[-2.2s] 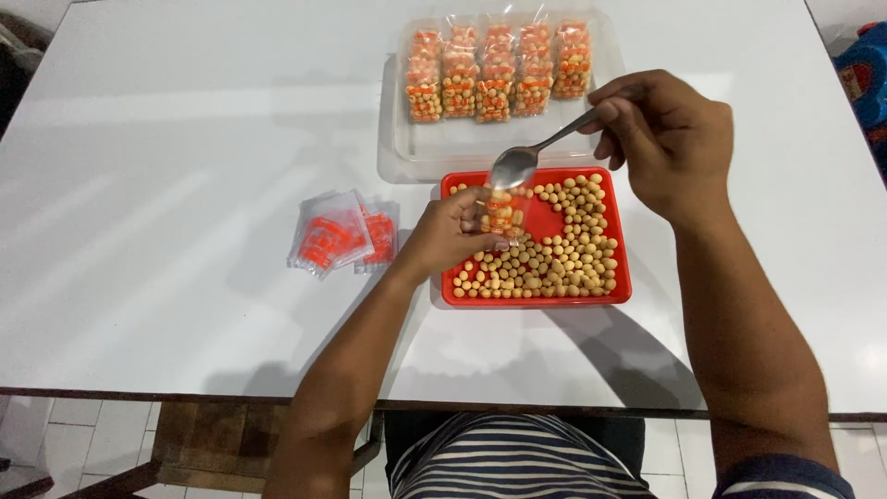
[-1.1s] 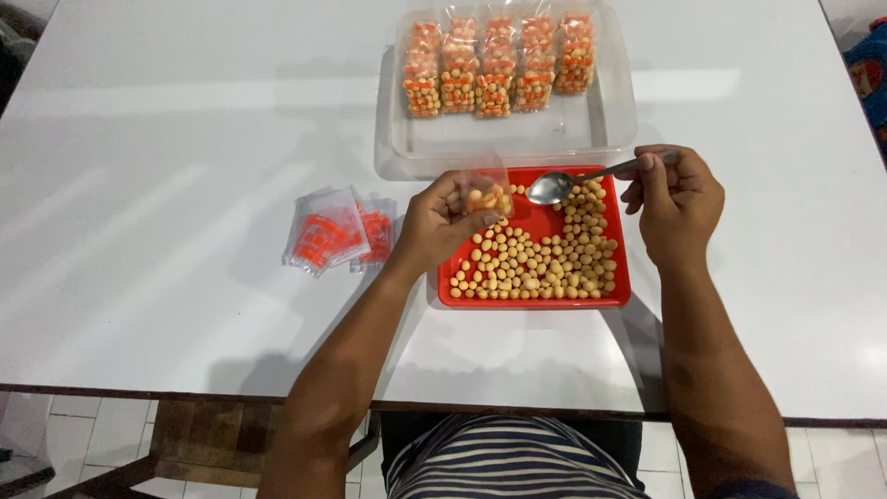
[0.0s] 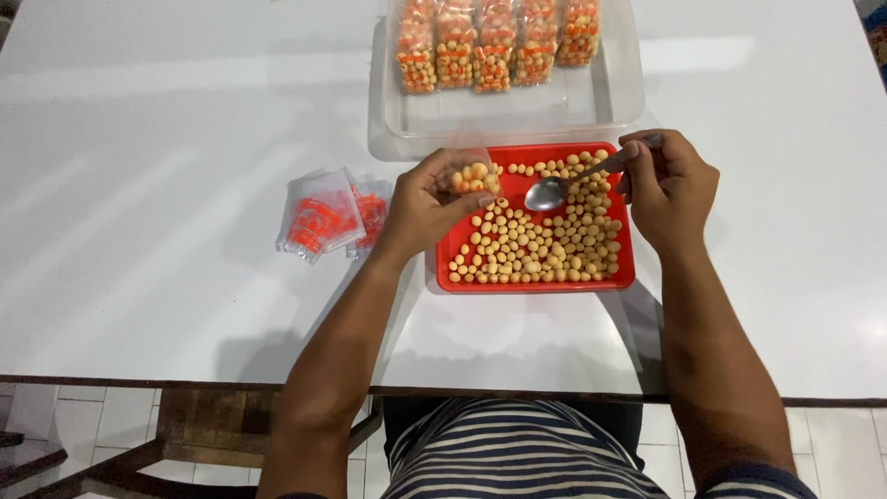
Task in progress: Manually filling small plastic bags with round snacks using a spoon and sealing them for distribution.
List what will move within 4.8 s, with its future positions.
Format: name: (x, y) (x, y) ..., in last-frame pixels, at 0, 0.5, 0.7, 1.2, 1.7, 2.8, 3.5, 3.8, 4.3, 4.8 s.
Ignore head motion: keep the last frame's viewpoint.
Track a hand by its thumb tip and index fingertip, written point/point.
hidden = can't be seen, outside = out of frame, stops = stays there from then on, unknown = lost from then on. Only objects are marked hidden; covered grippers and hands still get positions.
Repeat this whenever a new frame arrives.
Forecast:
metal spoon: (582, 176) (578, 179) (590, 186) (568, 206) (581, 185) (558, 126) (602, 158) (584, 179) (545, 180) (525, 189)
small clear snack bag with orange print: (473, 175) (474, 177) (475, 181) (482, 185) (489, 194) (497, 200) (478, 176) stops
left hand: (492, 202)/(481, 160) (487, 207)/(480, 169) (493, 212)/(488, 175) (495, 217)/(490, 187) (498, 221)/(496, 183) (511, 228)/(505, 190) (497, 196)/(488, 164) (495, 205)/(485, 167) (487, 211)/(473, 160) (488, 208)/(478, 159)
right hand: (637, 142)/(627, 145) (627, 144)/(617, 147) (624, 153)/(620, 156) (593, 166)/(592, 177) (630, 138)/(621, 146) (609, 90)/(599, 84) (664, 131)/(654, 132) (637, 145)/(629, 147) (585, 158)/(578, 154) (557, 154)/(553, 157)

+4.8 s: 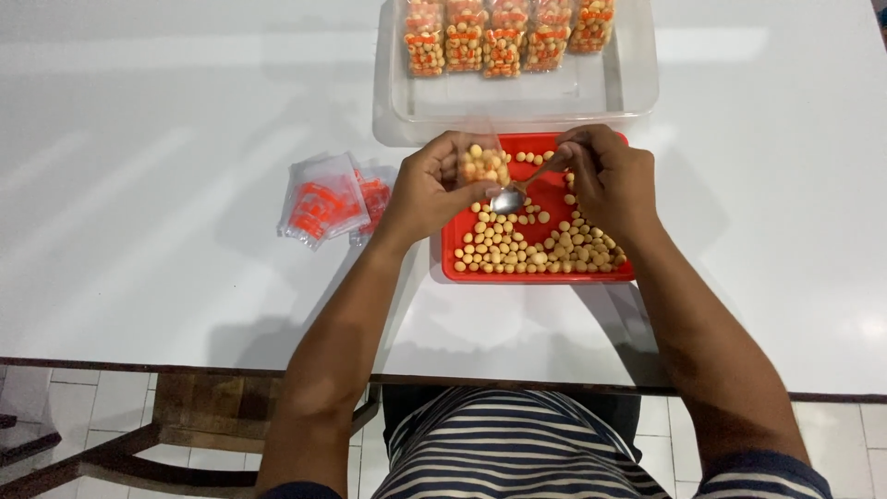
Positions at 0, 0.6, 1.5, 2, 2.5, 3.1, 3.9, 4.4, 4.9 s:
metal spoon: (535, 176) (513, 200) (546, 168) (604, 89) (561, 104) (612, 130) (580, 165) (552, 179) (515, 196)
small clear snack bag with orange print: (484, 164) (476, 166) (471, 167) (492, 194) (498, 188) (483, 157) (482, 157) (474, 160) (469, 164)
left hand: (498, 194)/(489, 144) (494, 194)/(488, 152) (490, 205)/(485, 150) (501, 226)/(508, 185) (507, 216)/(507, 175) (499, 182)/(488, 139) (497, 193)/(484, 147) stops
right hand: (570, 141)/(566, 144) (537, 163)/(532, 167) (584, 122)/(579, 131) (672, 20)/(655, 39) (622, 57)/(609, 56) (692, 103)/(675, 107) (641, 137)/(629, 135) (602, 152)/(596, 151) (550, 171)/(541, 172)

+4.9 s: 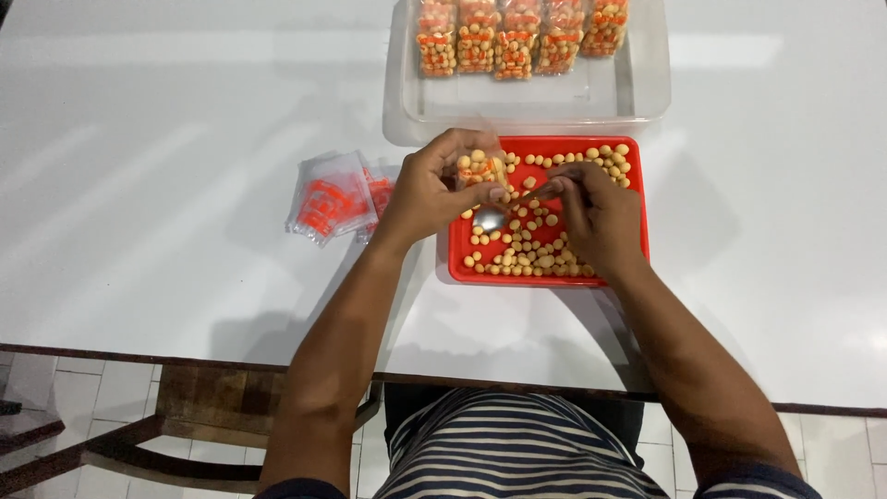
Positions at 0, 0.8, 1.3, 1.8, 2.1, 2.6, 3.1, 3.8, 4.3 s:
metal spoon: (524, 200) (531, 206) (622, 107) (587, 116) (649, 99) (606, 159) (603, 180) (606, 192) (606, 192)
small clear snack bag with orange print: (480, 166) (483, 170) (497, 188) (507, 189) (506, 173) (502, 167) (504, 168) (523, 178) (529, 180)
left hand: (505, 199)/(493, 144) (500, 200)/(489, 164) (509, 216)/(508, 173) (520, 217)/(517, 174) (518, 203)/(506, 164) (517, 199)/(504, 149) (514, 191)/(506, 150) (530, 219)/(518, 156) (533, 216)/(529, 152)
right hand: (559, 176)/(550, 177) (568, 160)/(559, 165) (691, 50)/(674, 60) (645, 72)/(635, 66) (736, 61)/(722, 62) (652, 143)/(645, 141) (651, 159)/(658, 166) (545, 218)/(555, 170) (550, 213)/(561, 174)

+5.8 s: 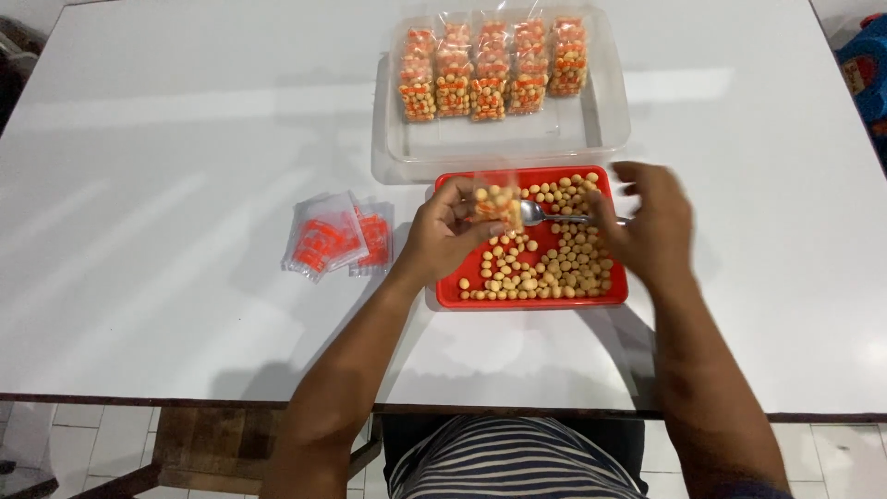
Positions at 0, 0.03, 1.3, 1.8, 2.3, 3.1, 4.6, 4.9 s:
metal spoon: (564, 218) (564, 218) (512, 219) (529, 207) (585, 146) (613, 140) (621, 207) (621, 207)
small clear snack bag with orange print: (495, 202) (492, 202) (465, 197) (467, 203) (482, 224) (489, 200) (490, 202) (495, 204)
left hand: (502, 232)/(490, 194) (499, 229)/(486, 193) (469, 221)/(460, 185) (470, 230)/(467, 188) (483, 238)/(483, 211) (484, 212)/(486, 187) (495, 238)/(478, 183) (498, 237)/(484, 183)
right hand: (592, 192)/(619, 166) (599, 196)/(627, 170) (550, 179)/(554, 183) (584, 162)/(581, 181) (667, 89)/(652, 104) (708, 114)/(696, 118) (518, 229)/(517, 189) (517, 228)/(519, 196)

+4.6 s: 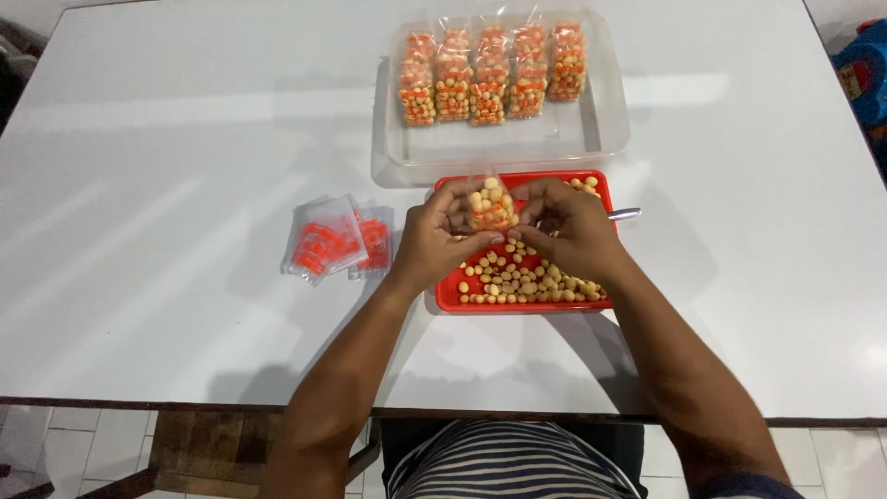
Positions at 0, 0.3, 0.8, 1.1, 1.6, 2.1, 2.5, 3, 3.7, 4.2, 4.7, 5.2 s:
small clear snack bag with orange print: (491, 205) (495, 207) (501, 223) (511, 229) (515, 228) (520, 235) (518, 237) (515, 228) (516, 237) (518, 244) (516, 237) (514, 232)
left hand: (496, 242)/(478, 187) (498, 240)/(484, 186) (513, 246)/(506, 212) (517, 248)/(516, 212) (513, 226)/(518, 205) (511, 224)/(516, 208) (507, 226)/(506, 211) (496, 213)/(492, 211) (507, 227)/(506, 224) (519, 236)/(520, 224) (507, 227)/(509, 217) (502, 219)/(505, 211)
right hand: (518, 233)/(517, 192) (517, 232)/(519, 200) (515, 251)/(524, 213) (522, 241)/(530, 214) (534, 227)/(535, 216) (518, 246)/(531, 208) (534, 218)/(530, 203) (541, 212)/(533, 209) (515, 240)/(521, 226) (526, 235)/(529, 228) (534, 220)/(535, 217) (536, 218)/(542, 214)

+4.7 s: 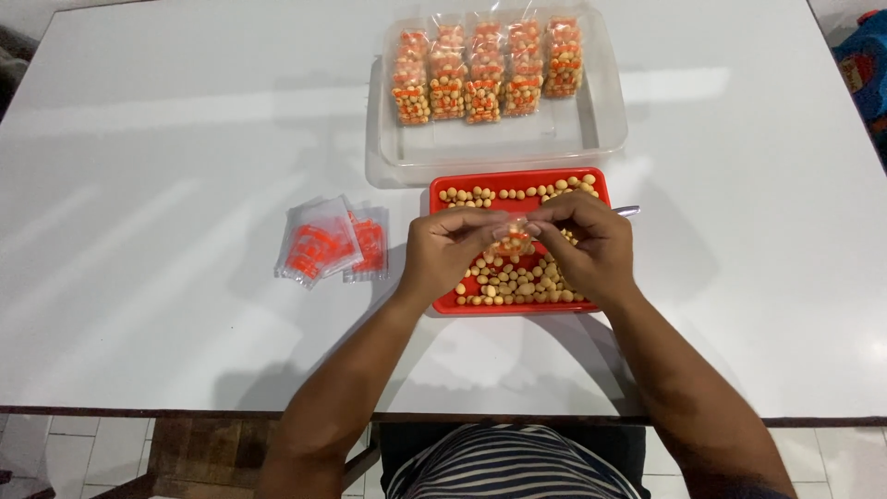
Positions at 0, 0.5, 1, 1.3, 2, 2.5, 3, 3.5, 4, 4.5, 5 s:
small clear snack bag with orange print: (513, 238) (511, 234) (511, 235) (510, 237) (509, 251) (503, 253) (515, 252) (511, 249) (505, 249) (507, 250) (513, 246)
left hand: (504, 229)/(505, 218) (498, 221)/(502, 212) (499, 224)/(498, 211) (495, 217)/(495, 208) (490, 219)/(489, 233) (489, 219)/(487, 230) (511, 228)/(509, 225) (502, 224)/(500, 225) (500, 218)/(501, 230) (498, 217)/(495, 234) (495, 214)/(501, 223)
right hand: (531, 221)/(532, 218) (534, 219)/(539, 216) (537, 223)/(536, 218) (536, 221)/(537, 222) (536, 222)/(545, 231) (522, 236)/(523, 230) (526, 229)/(531, 229) (532, 223)/(533, 224) (518, 238)/(521, 230) (521, 233)/(523, 233) (531, 216)/(533, 218)

